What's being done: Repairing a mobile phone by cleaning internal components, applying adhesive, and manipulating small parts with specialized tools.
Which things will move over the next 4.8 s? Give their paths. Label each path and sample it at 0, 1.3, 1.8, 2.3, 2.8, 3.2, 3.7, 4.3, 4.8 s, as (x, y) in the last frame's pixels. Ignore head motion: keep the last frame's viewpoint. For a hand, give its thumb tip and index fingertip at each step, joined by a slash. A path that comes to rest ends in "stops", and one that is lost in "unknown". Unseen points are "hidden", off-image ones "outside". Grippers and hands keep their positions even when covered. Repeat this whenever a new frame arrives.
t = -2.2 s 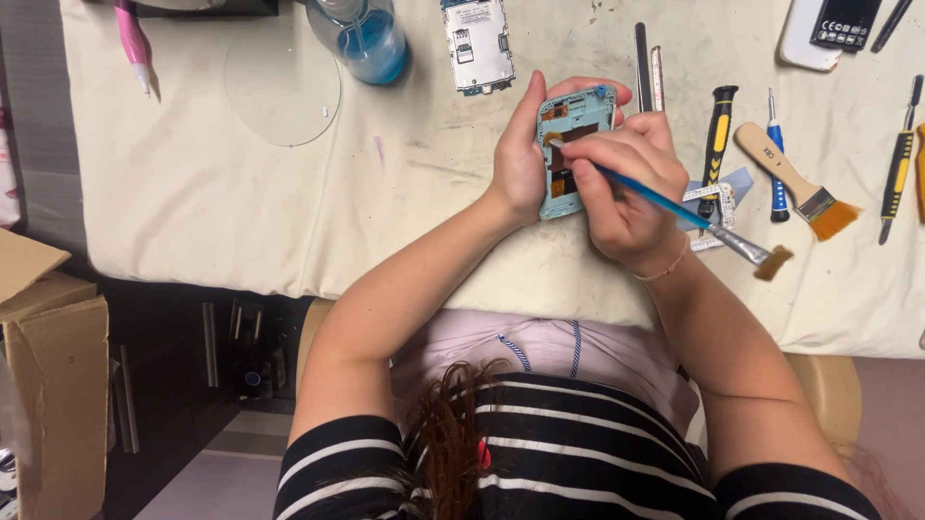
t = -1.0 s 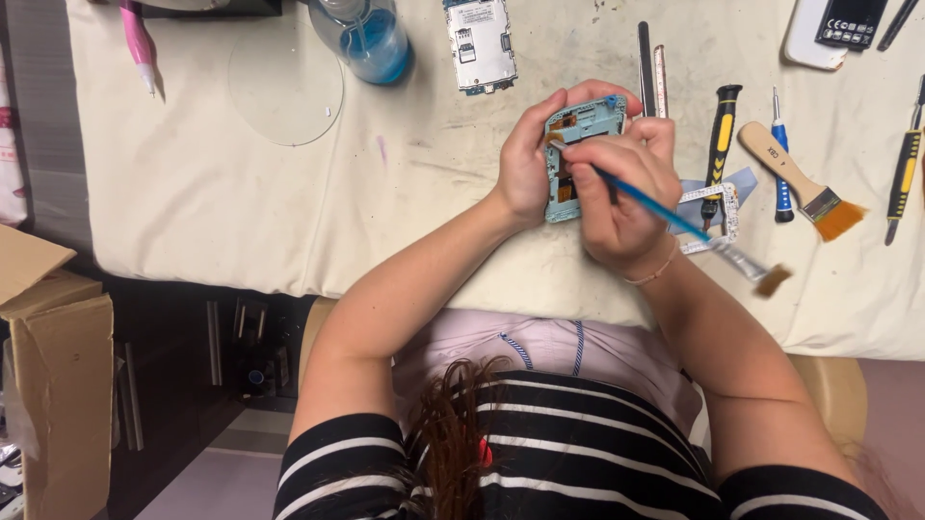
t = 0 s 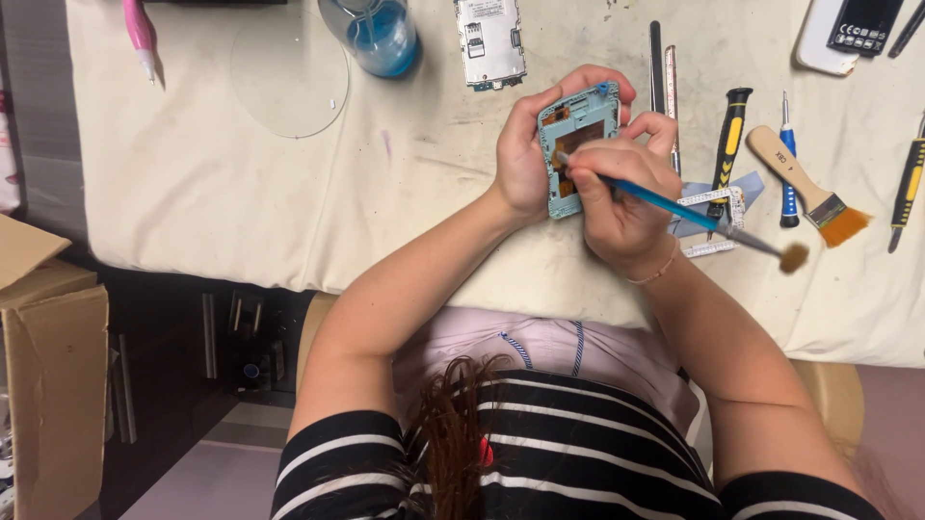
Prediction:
light blue phone chassis: (578, 146) (561, 128) (565, 135) (571, 137) (556, 124) (538, 109) (524, 99) stops
blue double-ended brush: (675, 209) (666, 199) (704, 182) (685, 186) (685, 172) (675, 185) (685, 188) (692, 178) (678, 196)
left hand: (555, 86)/(617, 95) (531, 67)/(601, 65) (536, 70)/(606, 71) (547, 73)/(611, 75) (530, 56)/(594, 63) (498, 48)/(573, 38) (474, 43)/(546, 22) (463, 52)/(530, 25) (473, 46)/(545, 26)
right hand: (580, 163)/(575, 166) (574, 158)/(566, 177) (609, 130)/(599, 137) (590, 139)/(578, 147) (601, 133)/(587, 144) (578, 147)/(571, 154) (582, 152)/(573, 160) (591, 144)/(584, 158) (586, 147)/(577, 150)

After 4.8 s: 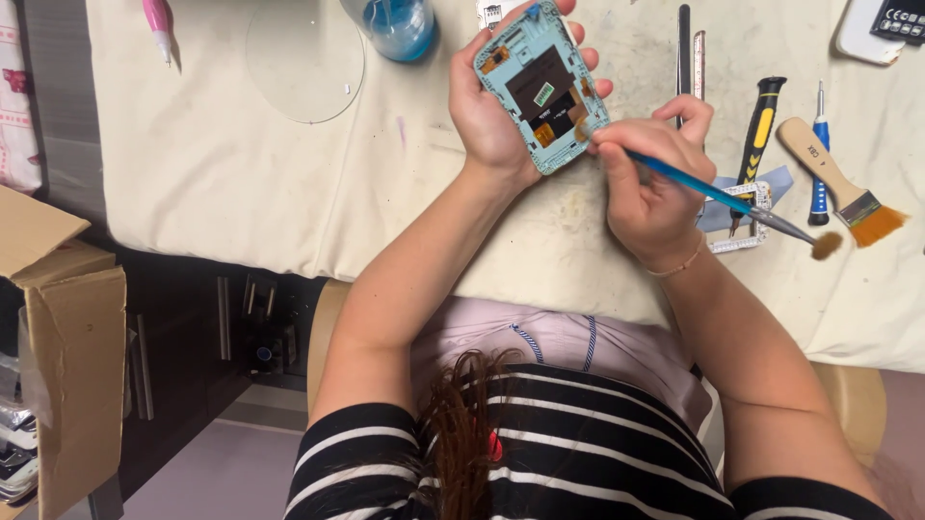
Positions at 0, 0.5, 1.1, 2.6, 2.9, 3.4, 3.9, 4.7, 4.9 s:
light blue phone chassis: (542, 87) (547, 91) (574, 113) (609, 142) (604, 139) (605, 133) (598, 125) (562, 90) (551, 78)
blue double-ended brush: (702, 189) (692, 180) (674, 197) (714, 202) (694, 209) (683, 212) (689, 210) (666, 215) (709, 175)
left hand: (492, 29)/(568, 8) (505, 33)/(580, 12) (541, 49)/(603, 41) (596, 84)/(656, 89) (591, 82)/(650, 87) (590, 70)/(648, 83) (583, 59)/(644, 75) (517, 46)/(584, 18) (500, 31)/outside
right hand: (606, 136)/(598, 139) (605, 130)/(595, 133) (612, 143)/(593, 137) (650, 133)/(625, 120) (632, 136)/(606, 127) (614, 149)/(590, 140) (607, 157)/(582, 156) (588, 167)/(565, 171) (617, 140)/(595, 143)

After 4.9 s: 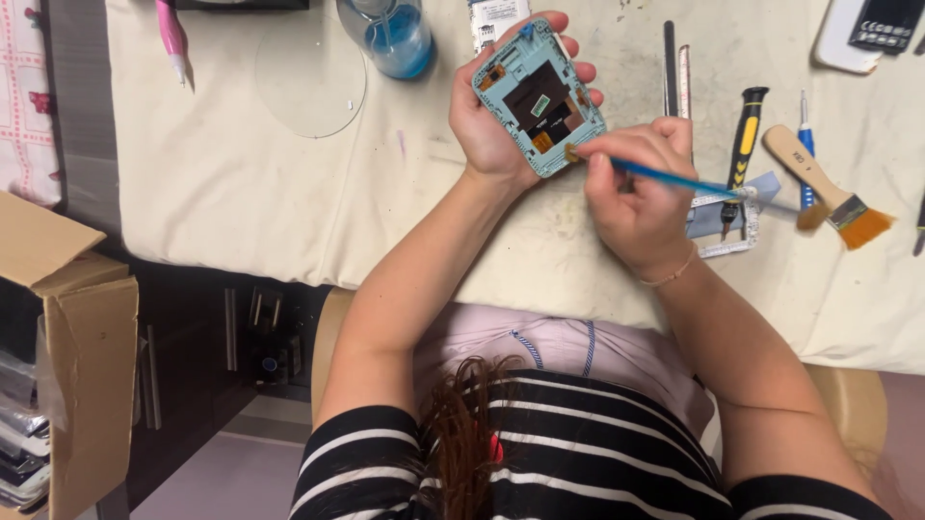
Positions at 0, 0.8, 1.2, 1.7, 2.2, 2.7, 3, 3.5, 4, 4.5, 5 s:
light blue phone chassis: (539, 97) (546, 112) (554, 119) (588, 147) (592, 153) (578, 139) (590, 146) (555, 121) (530, 102) (533, 109) (574, 77)
blue double-ended brush: (688, 183) (676, 189) (681, 186) (723, 179) (737, 182) (700, 191) (688, 213) (702, 160) (686, 176) outside (903, 186)
left hand: (490, 55)/(559, 25) (508, 64)/(570, 41) (524, 68)/(577, 51) (577, 86)/(637, 93) (587, 93)/(636, 99) (561, 81)/(616, 80) (574, 85)/(633, 89) (522, 54)/(595, 55) (469, 45)/(553, 25) (472, 62)/(552, 42) (511, 56)/(542, 25)
right hand: (601, 153)/(582, 155) (588, 144)/(579, 149) (607, 136)/(596, 140) (648, 113)/(634, 109) (643, 122)/(629, 116) (604, 143)/(592, 147) (608, 151)/(593, 145) (606, 135)/(595, 142) (602, 145)/(592, 148) (850, 204)/(870, 235) (836, 180)/(844, 171)

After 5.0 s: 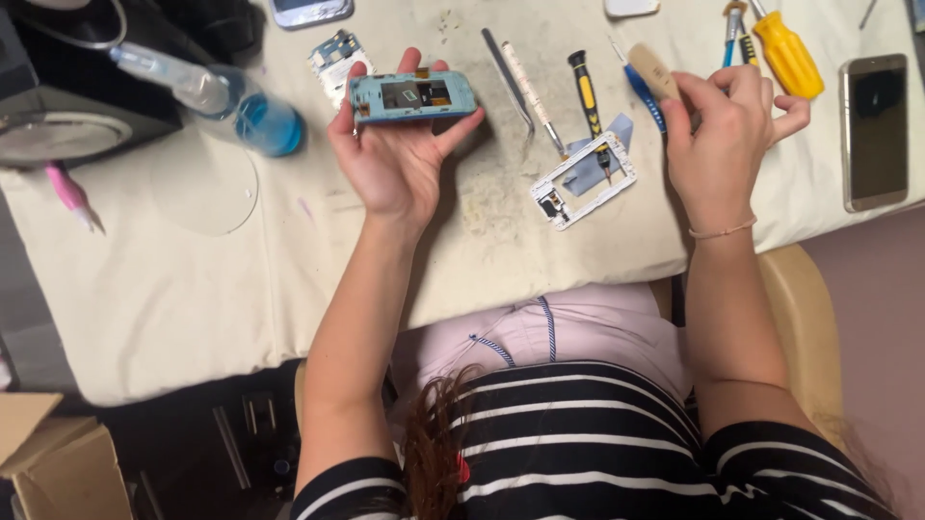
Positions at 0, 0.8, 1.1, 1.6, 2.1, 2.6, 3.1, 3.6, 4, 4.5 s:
light blue phone chassis: (412, 97) (422, 87) (404, 100) (404, 113) (403, 104) (395, 106) (398, 105) (381, 101) (383, 100) (389, 105)
flat wooden-handled brush: (673, 98) (708, 87) (557, 76) (497, 134) (514, 106) (498, 104) (500, 103) (457, 194) (456, 208) (487, 119)
left hand: (349, 99)/(367, 67) (354, 79)/(390, 53) (330, 97)/(424, 38) (292, 104)/(415, 37) (295, 105)/(411, 34) (290, 110)/(398, 35) (295, 107)/(402, 30) (261, 108)/(389, 27) (270, 105)/(388, 27) (284, 104)/(396, 32)
right hand: (668, 98)/(669, 88) (697, 77)/(695, 74) (548, 72)/(525, 65) (483, 134)/(473, 142) (515, 98)/(499, 88) (494, 98)/(475, 105) (504, 98)/(488, 91) (465, 204)/(438, 192) (461, 215)/(435, 215) (491, 131)/(473, 111)

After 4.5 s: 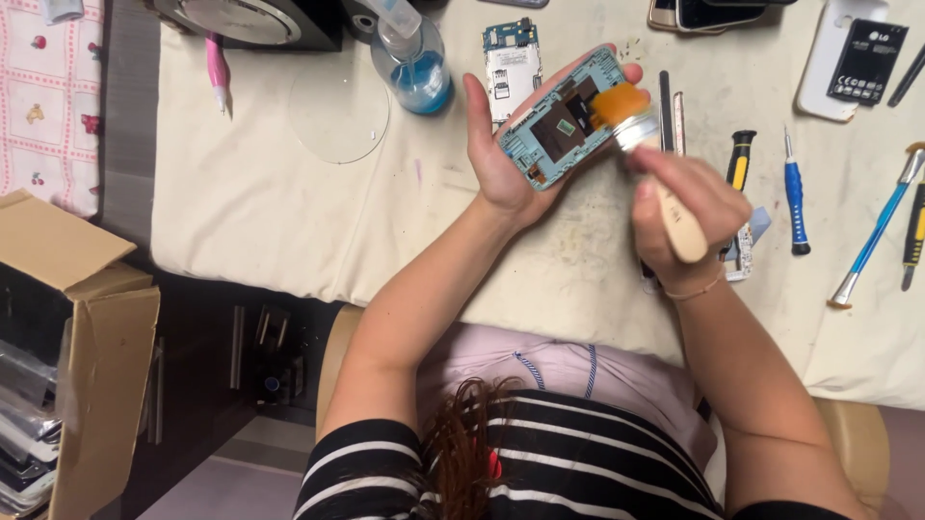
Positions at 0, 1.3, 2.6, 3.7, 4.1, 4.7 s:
light blue phone chassis: (565, 118) (593, 141) (588, 145) (591, 147) (590, 150) (598, 154)
flat wooden-handled brush: (653, 170) (638, 188) (670, 181) (706, 202) (708, 204) (691, 213)
left hand: (466, 76)/(610, 54) (558, 135)/(639, 68) (553, 130)/(636, 72) (565, 126)/(643, 84) (567, 128)/(644, 87) (577, 134)/(653, 94)
right hand: (650, 182)/(638, 155) (630, 190)/(625, 164) (670, 177)/(659, 156) (693, 180)/(673, 177) (685, 183)/(671, 176) (670, 195)/(652, 191)

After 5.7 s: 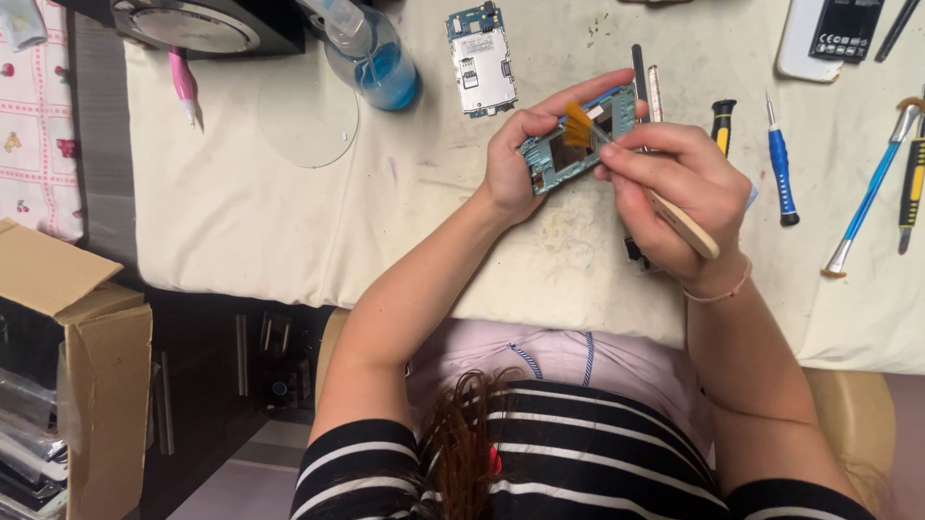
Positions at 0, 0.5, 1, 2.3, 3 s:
light blue phone chassis: (578, 140) (567, 129) (565, 130) (549, 119) (552, 123)
flat wooden-handled brush: (639, 182) (614, 188) (602, 194) (676, 173) (679, 159)
left hand: (560, 121)/(632, 76) (533, 109)/(604, 58) (536, 118)/(600, 58) (510, 111)/(580, 32) (512, 110)/(584, 39)
right hand: (623, 164)/(607, 152) (598, 182)/(588, 169) (598, 181)/(580, 180) (686, 150)/(654, 152) (677, 160)/(676, 136)

